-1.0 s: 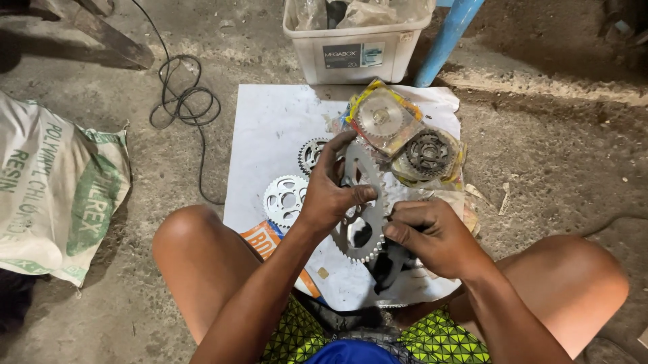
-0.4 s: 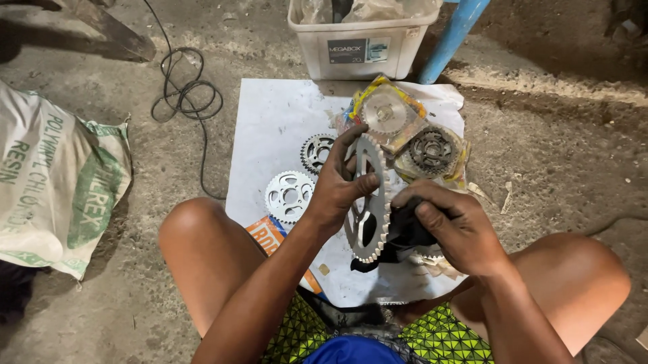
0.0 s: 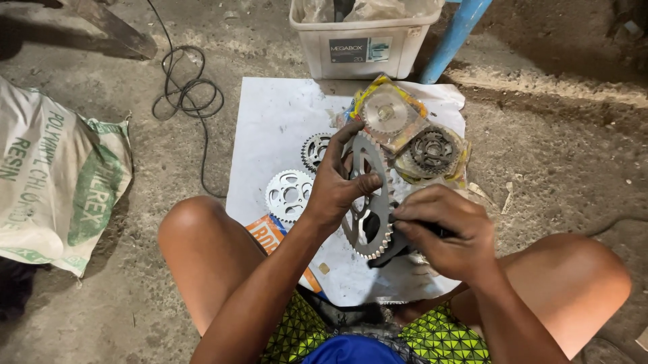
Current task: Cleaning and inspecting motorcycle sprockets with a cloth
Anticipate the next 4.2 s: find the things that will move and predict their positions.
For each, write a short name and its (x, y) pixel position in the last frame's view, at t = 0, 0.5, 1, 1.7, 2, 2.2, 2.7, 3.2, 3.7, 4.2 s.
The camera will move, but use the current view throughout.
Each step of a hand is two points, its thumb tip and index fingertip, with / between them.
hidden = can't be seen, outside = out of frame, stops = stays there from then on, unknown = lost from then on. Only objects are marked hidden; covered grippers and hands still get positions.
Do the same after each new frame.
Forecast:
black cloth: (400, 241) (386, 253) (402, 251) (405, 239) (407, 238) (401, 238) (383, 251) (391, 241) (380, 263) (404, 241)
left hand: (386, 178)/(362, 119) (393, 185)/(357, 112) (390, 187)/(363, 119) (387, 179)/(361, 119) (386, 178)/(357, 119) (385, 180)/(357, 119) (388, 189)/(349, 118) (389, 187)/(354, 114) (388, 198)/(363, 119) (395, 201)/(375, 123)
right hand: (396, 225)/(400, 214) (392, 229)/(394, 225) (402, 225)/(403, 244) (406, 217)/(406, 210) (401, 211)/(405, 205) (396, 213)/(401, 209) (393, 221)/(397, 212) (385, 224)/(395, 219) (392, 235)/(394, 220) (410, 216)/(401, 205)

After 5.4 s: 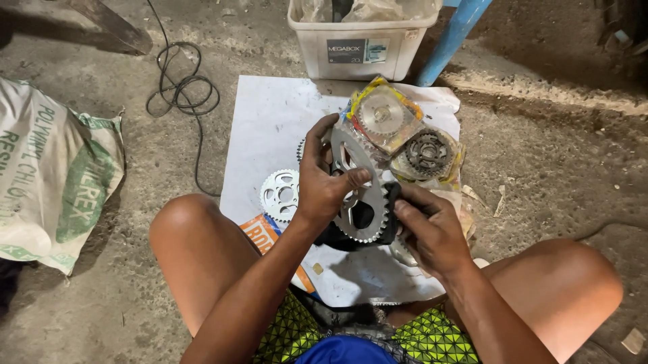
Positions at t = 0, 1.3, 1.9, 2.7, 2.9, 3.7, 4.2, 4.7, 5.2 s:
large silver sprocket: (357, 184) (352, 188) (345, 183) (334, 181) (336, 180) (348, 193) (352, 207) (361, 225) (355, 226)
black cloth: (373, 224) (386, 203) (383, 199) (376, 200) (380, 201) (397, 215) (404, 219) (406, 221) (400, 220)
left hand: (375, 174)/(337, 116) (359, 144)/(321, 127) (364, 149)/(328, 131) (354, 147)/(321, 128) (358, 148)/(324, 125) (375, 166)/(346, 135) (385, 191)/(369, 150) (379, 182)/(387, 161) (384, 183)/(396, 166)
right hand: (399, 203)/(390, 193) (398, 192)/(395, 198) (385, 195)/(386, 199) (382, 193)/(384, 198) (388, 191)/(390, 196) (403, 189)/(404, 198) (398, 202)/(400, 203) (398, 199)/(397, 200) (395, 206)/(395, 210)

